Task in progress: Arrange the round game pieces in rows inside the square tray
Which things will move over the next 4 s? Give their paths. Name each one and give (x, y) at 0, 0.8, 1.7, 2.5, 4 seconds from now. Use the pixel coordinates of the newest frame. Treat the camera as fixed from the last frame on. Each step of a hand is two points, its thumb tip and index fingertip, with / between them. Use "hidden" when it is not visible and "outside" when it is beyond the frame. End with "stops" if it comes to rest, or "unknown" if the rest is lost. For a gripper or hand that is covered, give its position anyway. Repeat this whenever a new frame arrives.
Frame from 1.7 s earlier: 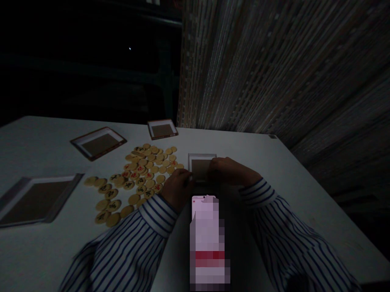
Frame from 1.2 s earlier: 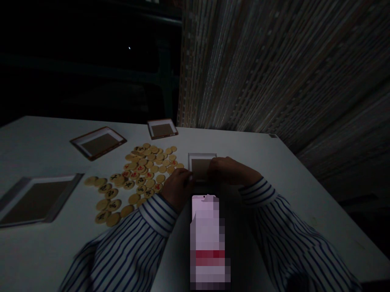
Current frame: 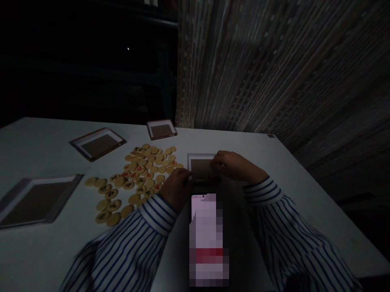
left hand: (192, 179)/(193, 174) (192, 182)/(192, 176) (190, 180)/(193, 176) (172, 179)/(173, 171) (93, 225)/(99, 213)
right hand: (215, 165)/(212, 167) (224, 184)/(216, 175) (226, 182)/(220, 175) (234, 183)/(227, 176) (140, 235)/(135, 223)

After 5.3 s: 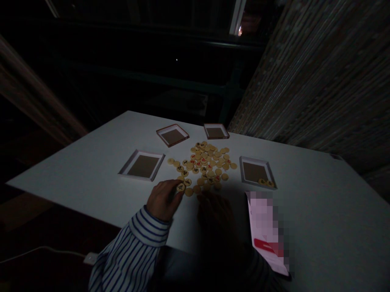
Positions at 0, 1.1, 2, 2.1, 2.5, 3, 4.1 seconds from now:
round wooden game piece: (181, 187) (196, 182) (230, 179) (233, 178) (245, 174) (259, 168) (256, 168)
left hand: (181, 192)/(182, 182) (198, 186)/(198, 173) (232, 184)/(232, 174) (235, 184)/(234, 173) (253, 181)/(245, 171) (268, 172)/(259, 166) (256, 166)/(256, 166)
right hand: (203, 208)/(197, 198) (224, 224)/(217, 209) (286, 198)/(277, 186) (285, 194)/(276, 183) (289, 189)/(280, 184) (288, 189)/(279, 183) (260, 171)/(251, 167)

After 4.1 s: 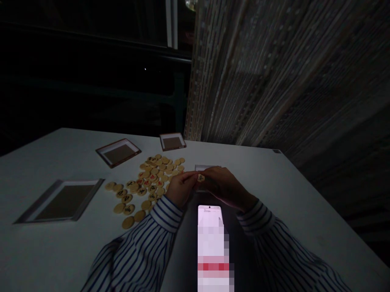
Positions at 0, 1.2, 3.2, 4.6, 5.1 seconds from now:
round wooden game piece: (200, 178) (208, 182) hidden hidden hidden
left hand: (200, 176)/(202, 174) (194, 182)/(197, 179) stops
right hand: (202, 181)/(196, 177) (210, 185)/(208, 185) (209, 186)/(208, 189) stops

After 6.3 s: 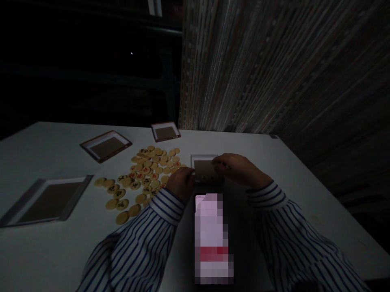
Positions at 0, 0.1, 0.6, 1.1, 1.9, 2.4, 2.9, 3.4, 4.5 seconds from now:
left hand: (192, 176)/(195, 171) (192, 176)/(196, 171) (192, 177)/(197, 172) (192, 177)/(196, 173) (179, 165)/(179, 162) (123, 173)/(123, 172) (86, 186)/(94, 182) (94, 206)/(100, 200) (122, 224)/(123, 214)
right hand: (218, 165)/(213, 164) (223, 169)/(218, 165) (227, 184)/(220, 178) (227, 184)/(220, 180) (235, 171)/(231, 172) (242, 169)/(241, 167) (230, 184)/(229, 172) (179, 226)/(175, 210) (139, 240)/(129, 223)

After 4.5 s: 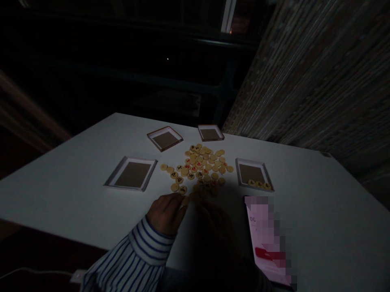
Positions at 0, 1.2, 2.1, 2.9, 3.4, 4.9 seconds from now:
round wooden game piece: (184, 201) (179, 198) (177, 199) (173, 199) (172, 198) hidden
left hand: (183, 206)/(184, 198) (179, 204)/(181, 191) (179, 202)/(176, 194) (174, 204)/(173, 196) (174, 205)/(172, 197) (186, 202)/(192, 195)

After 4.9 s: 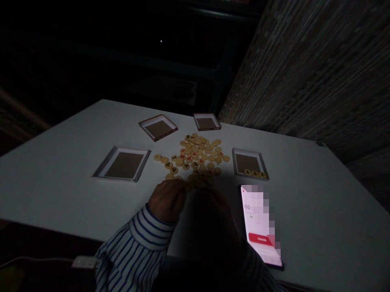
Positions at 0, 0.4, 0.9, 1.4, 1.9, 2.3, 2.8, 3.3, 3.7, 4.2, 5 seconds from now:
round wooden game piece: (190, 187) (193, 188) (196, 189) (200, 190) (201, 191) (199, 193) (212, 186) (237, 174) (249, 164) (251, 161) (248, 156)
left hand: (182, 192)/(187, 185) (191, 196)/(195, 186) (196, 200)/(199, 188) (197, 202)/(199, 191) (197, 202)/(200, 191) (196, 199)/(197, 188) (210, 193)/(210, 181) (235, 179)/(235, 168) (247, 168)/(246, 159) (251, 164)/(250, 157) (245, 160)/(244, 158)

